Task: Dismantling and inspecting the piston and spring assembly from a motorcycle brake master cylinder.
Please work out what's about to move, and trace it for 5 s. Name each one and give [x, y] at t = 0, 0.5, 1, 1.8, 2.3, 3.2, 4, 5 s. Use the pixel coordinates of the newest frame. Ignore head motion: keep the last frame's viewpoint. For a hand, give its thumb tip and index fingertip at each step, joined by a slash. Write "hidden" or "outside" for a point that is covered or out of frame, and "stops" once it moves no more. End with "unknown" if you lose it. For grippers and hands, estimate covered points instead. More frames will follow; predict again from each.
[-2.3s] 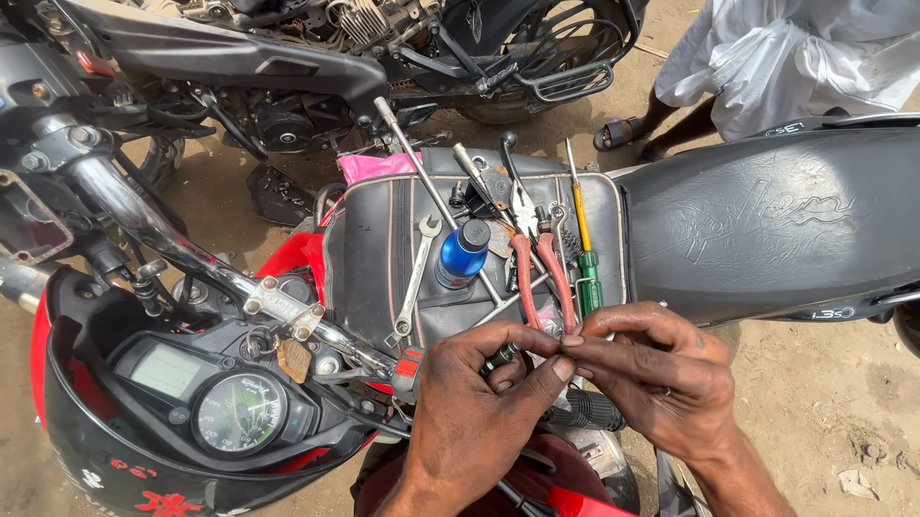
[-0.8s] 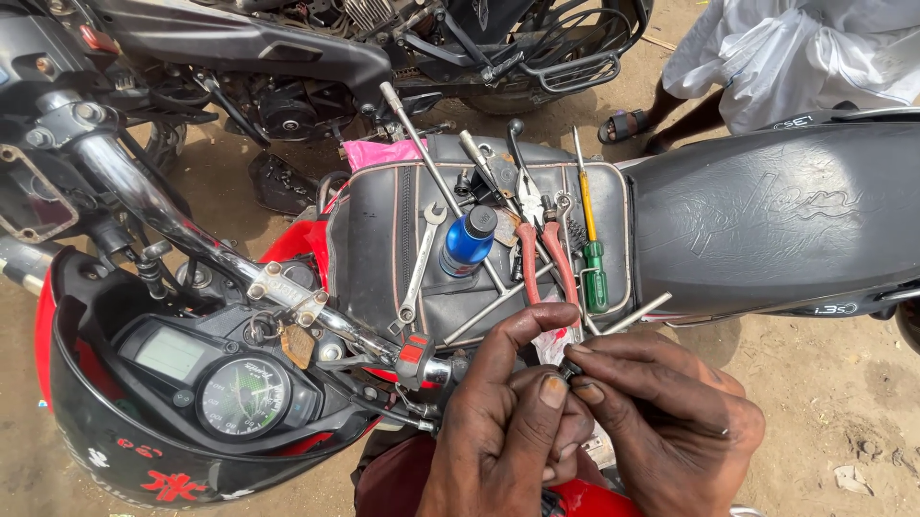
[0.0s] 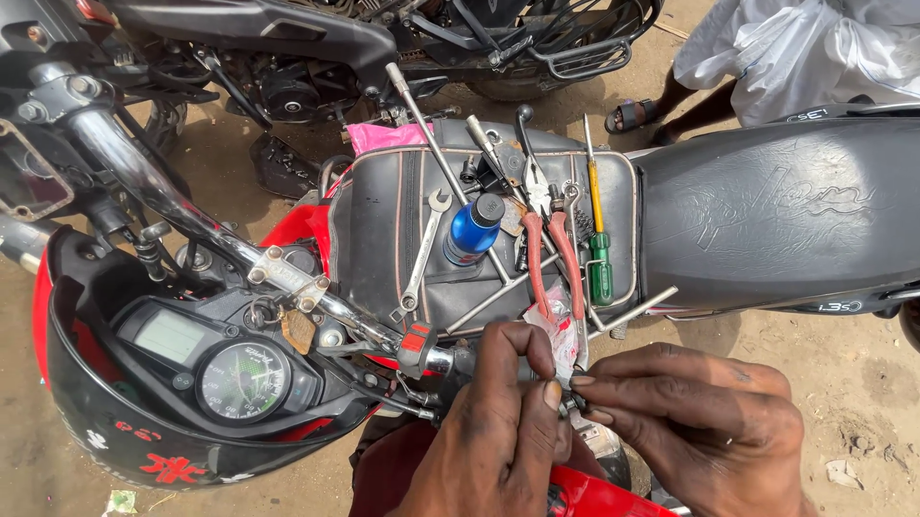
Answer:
brake master cylinder piston: [569, 393] hidden hidden hidden [561, 357] hidden hidden hidden
left hand: [549, 386]/[552, 368] [573, 423]/[573, 369] [546, 370]/[547, 348] [564, 394]/[574, 319] [540, 350]/[559, 320] [537, 319]/[529, 309] [535, 360]/[540, 339] [546, 378]/[543, 361]
right hand: [596, 417]/[588, 383] [585, 411]/[578, 383] [576, 409]/[569, 374] [574, 409]/[574, 362] [562, 401]/[586, 348] [532, 385]/[563, 317] [537, 410]/[585, 368] [541, 430]/[590, 359]

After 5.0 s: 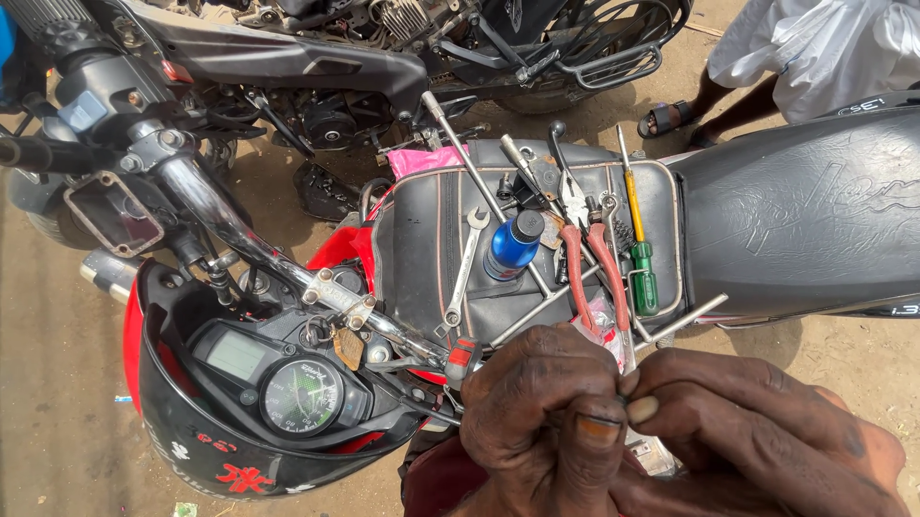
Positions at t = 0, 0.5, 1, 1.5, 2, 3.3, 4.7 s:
brake master cylinder piston: hidden [586, 380] [596, 343] [585, 390] [580, 383] [570, 329] [591, 323]
small metal coil spring: [622, 234] [622, 234] [622, 234] [622, 234] [622, 234] hidden [661, 308]
left hand: [617, 409]/[606, 389] [547, 379]/[567, 367] [592, 368]/[561, 331] [599, 402]/[579, 357] [592, 408]/[570, 368] [570, 358]/[558, 311] [599, 338]/[598, 314]
right hand: [602, 453]/[650, 384] [580, 433]/[616, 384] [592, 389]/[636, 336] [629, 402]/[628, 357] [644, 367]/[638, 314] [633, 244]/[629, 206] [657, 323]/[640, 293]

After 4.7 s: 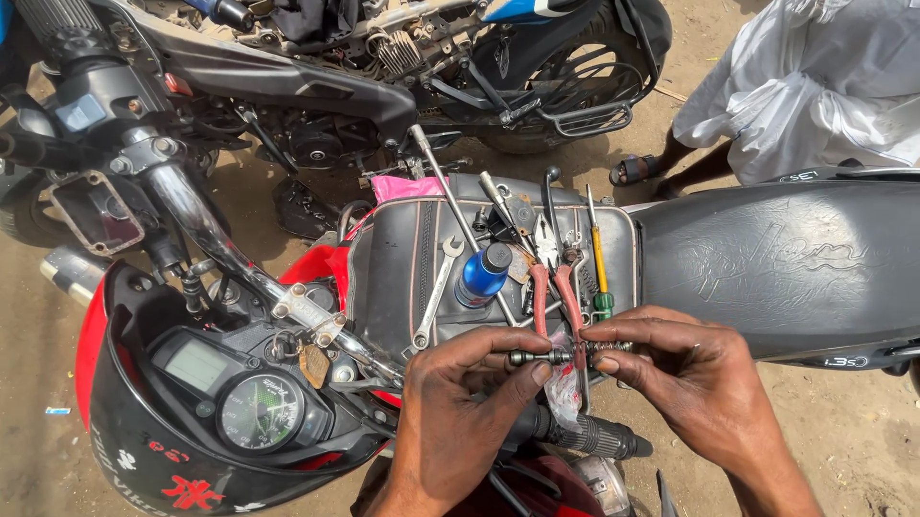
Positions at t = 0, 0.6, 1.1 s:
brake master cylinder piston: [539, 356] [514, 380] [526, 385]
small metal coil spring: [607, 346] [567, 371] [557, 381]
left hand: [545, 371]/[546, 348] [521, 392]/[519, 360] [533, 399]/[538, 381]
right hand: [604, 361]/[591, 331] [567, 387]/[558, 359] [563, 382]/[567, 366]

